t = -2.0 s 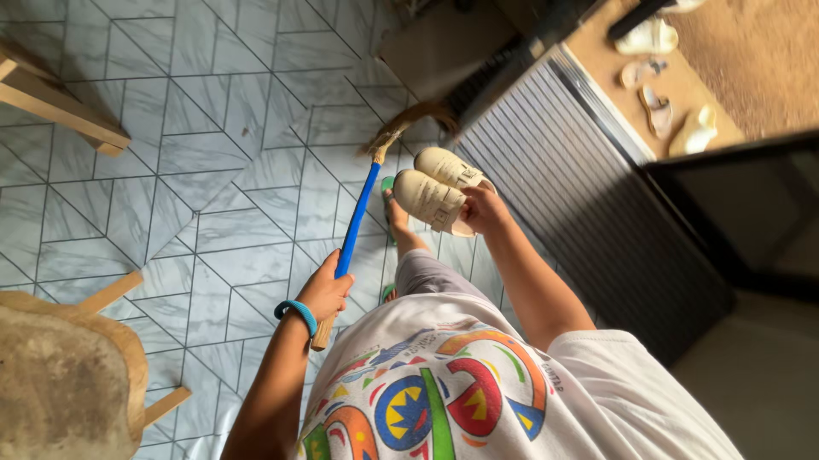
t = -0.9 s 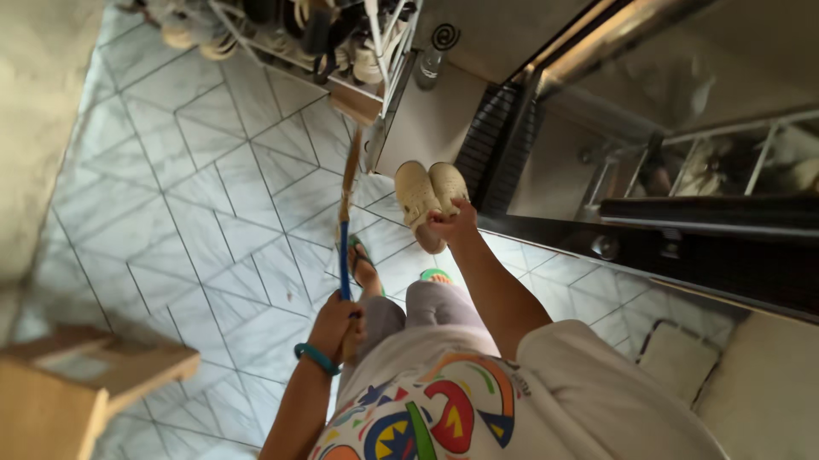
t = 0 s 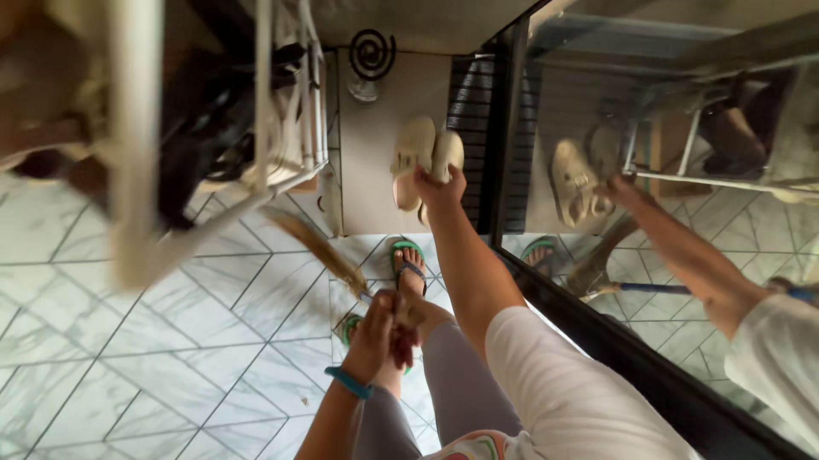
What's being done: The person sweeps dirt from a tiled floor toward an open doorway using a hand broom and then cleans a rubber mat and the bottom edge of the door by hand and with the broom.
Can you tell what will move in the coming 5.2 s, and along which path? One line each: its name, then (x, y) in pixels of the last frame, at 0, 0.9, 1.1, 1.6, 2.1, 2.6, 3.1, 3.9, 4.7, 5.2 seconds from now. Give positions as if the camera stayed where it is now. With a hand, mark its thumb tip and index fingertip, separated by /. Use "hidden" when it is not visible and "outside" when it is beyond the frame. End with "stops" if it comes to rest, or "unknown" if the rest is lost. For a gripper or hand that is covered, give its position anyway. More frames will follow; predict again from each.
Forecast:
straw broom with blue handle: (363, 294) (386, 295) (388, 374) outside (642, 442) outside outside outside outside outside
pair of cream shoes: (426, 162) (419, 103) (419, 103) (419, 103) (419, 103) hidden hidden hidden hidden hidden
left hand: (384, 295)/(402, 301) (408, 307)/(414, 292) (404, 404)/(416, 407) outside outside outside outside outside outside outside
right hand: (452, 166)/(431, 164) (416, 263)/(403, 276) (432, 398)/(419, 445) outside outside outside outside (811, 400)/(814, 407) outside outside

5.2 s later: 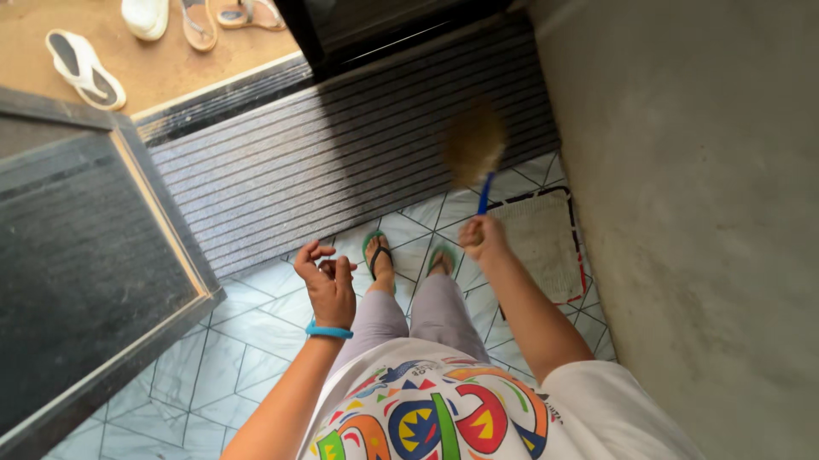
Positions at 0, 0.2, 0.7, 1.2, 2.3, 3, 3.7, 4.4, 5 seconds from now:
straw broom with blue handle: (486, 187) (420, 189) (494, 83) (547, 50) (548, 151) (542, 180) (545, 174) (463, 127) (451, 153)
long gray ribbed rubber mat: (320, 153) (320, 153) (320, 153) (320, 153) (320, 153) (320, 153) (460, 137) (380, 153) (364, 164)
left hand: (345, 260)/(317, 243) (353, 251)/(327, 234) (407, 229)/(381, 216) (465, 207)/(442, 192) (506, 196)/(507, 187) (483, 183)/(488, 183) (465, 137)/(474, 134) (359, 211)/(354, 206) (360, 206)/(343, 205)
right hand: (474, 216)/(477, 227) (411, 271)/(421, 277) (509, 104)/(521, 111) (545, 90)/(544, 93) (555, 248)/(556, 259) (537, 269)/(540, 275) (509, 260)/(507, 266) (513, 197)/(517, 199) (508, 235)/(506, 231)

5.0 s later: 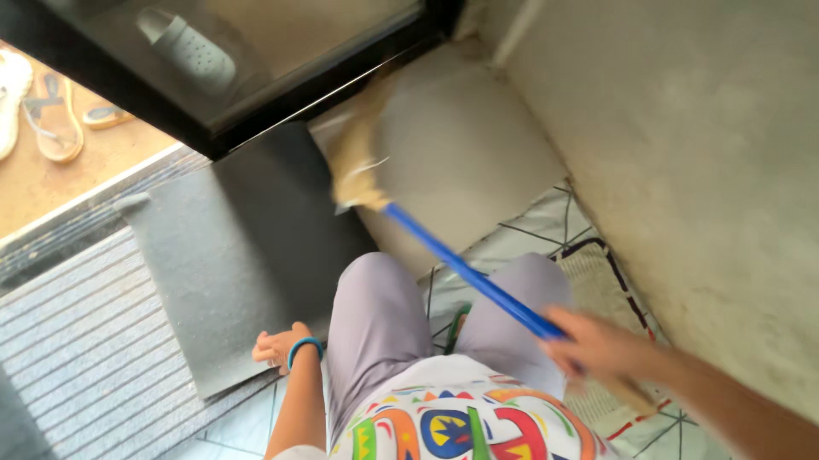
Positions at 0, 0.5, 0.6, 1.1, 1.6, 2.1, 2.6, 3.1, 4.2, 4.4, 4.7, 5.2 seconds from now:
straw broom with blue handle: (401, 217) (469, 145) (477, 150) (454, 146) (485, 164) (446, 151) (435, 150) (482, 169) (473, 292) (420, 186) (409, 169) (424, 154)
left hand: (294, 329)/(265, 336) (365, 232)/(337, 216) (409, 232)/(409, 231) (434, 242)/(432, 220) (431, 229)/(434, 245) (417, 218)/(420, 221) (406, 223)/(409, 203) (350, 262)/(361, 232) (337, 372)/(365, 353) (305, 306)/(334, 289) (383, 237)/(383, 235) (409, 227)/(405, 206)
right hand: (546, 349)/(538, 340) (546, 254)/(529, 226) (547, 291)/(538, 253) (436, 257)/(433, 228) (465, 240)/(450, 242) (446, 272)/(440, 275) (473, 237)/(461, 241) (495, 231)/(488, 220) (554, 213)/(552, 197) (581, 219)/(583, 199) (553, 218)/(552, 202) (549, 228)/(548, 214)

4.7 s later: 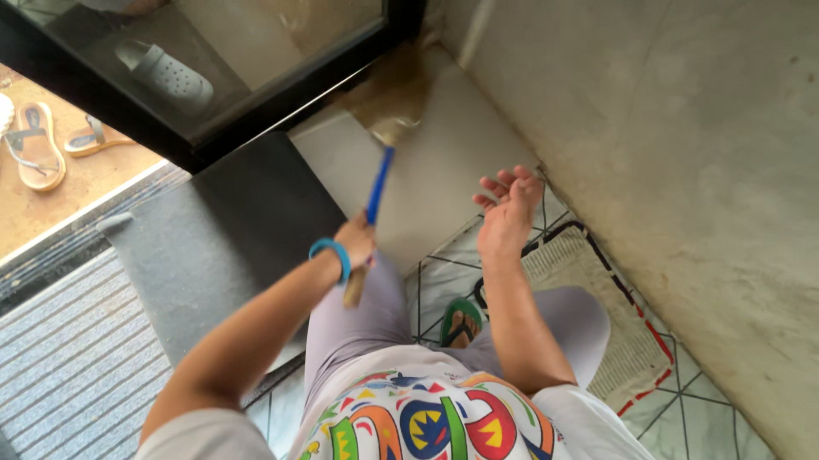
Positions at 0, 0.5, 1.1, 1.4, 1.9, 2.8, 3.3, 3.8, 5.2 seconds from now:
straw broom with blue handle: (386, 158) (401, 145) (377, 117) (500, 183) (423, 161) (400, 237) (23, 429) (278, 363) (11, 431)
long gray ribbed rubber mat: (160, 287) (160, 287) (160, 287) (160, 287) (160, 287) (160, 287) (160, 287) (160, 287) (147, 356)
left hand: (367, 225)/(367, 224) (392, 216)/(386, 198) (343, 201)/(340, 174) (438, 254)/(447, 242) (410, 283)/(404, 265) (391, 297)/(394, 311) outside outside outside
right hand: (521, 183)/(520, 171) (520, 196)/(519, 185) (505, 203)/(503, 193) (527, 200)/(522, 192) (525, 246)/(514, 250) (397, 287)/(383, 311) (365, 350)/(373, 358) (360, 435)/(362, 435) (292, 306)/(284, 305)

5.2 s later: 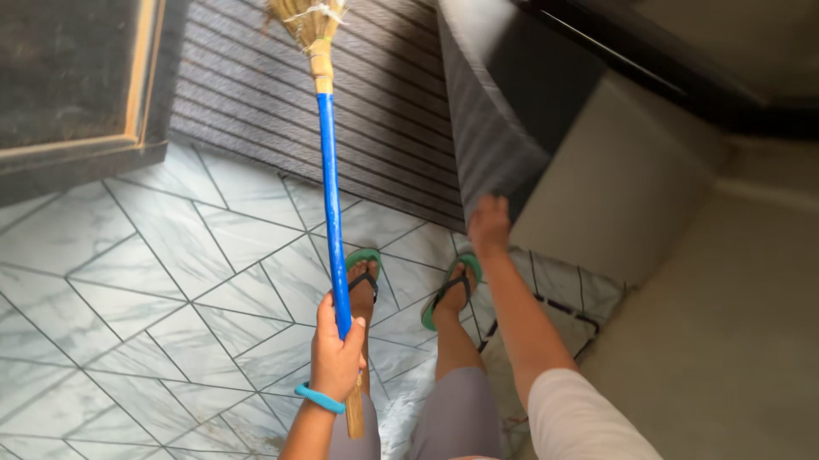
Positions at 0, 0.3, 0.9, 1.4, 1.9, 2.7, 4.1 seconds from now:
straw broom with blue handle: (325, 112) (408, 142) (466, 200) (513, 189) (609, 154) (541, 224) (541, 224)
long gray ribbed rubber mat: (365, 109) (433, 113) (479, 132) (510, 150) (504, 172) (515, 146) (578, 136)
left hand: (362, 320)/(342, 289) (409, 332)/(391, 301) (407, 327)/(406, 289) (467, 252)/(459, 218) (644, 178)/(637, 163) (533, 216)/(544, 191) (594, 218)/(609, 162)
right hand: (479, 210)/(479, 205) (579, 275)/(577, 278) (594, 277)/(597, 286) (565, 256)/(555, 255) (573, 238)/(583, 242) (562, 241)/(566, 245) (666, 164)/(696, 161)

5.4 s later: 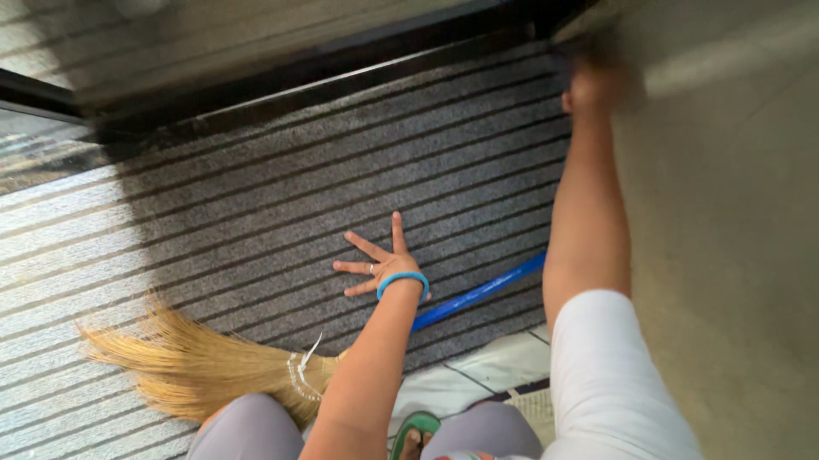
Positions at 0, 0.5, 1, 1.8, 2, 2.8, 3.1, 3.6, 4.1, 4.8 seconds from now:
straw broom with blue handle: (420, 321) (420, 321) (420, 321) (420, 321) (420, 321) (387, 330) (388, 333) outside outside hidden
long gray ribbed rubber mat: (243, 256) (249, 248) (249, 241) (259, 272) (221, 255) stops
left hand: (416, 291)/(390, 212) (389, 276)/(389, 208) (416, 287)/(389, 210) (433, 344)/(397, 288) (401, 385)/(386, 338) (368, 365)/(371, 339) (353, 388)/(358, 369) outside outside outside
right hand: (580, 52)/(583, 52) (547, 69)/(577, 49) (513, 78)/(539, 51) (493, 317)/(502, 317) (504, 319)/(512, 323) (476, 342)/(499, 321) (465, 366)/(455, 329) outside outside unknown

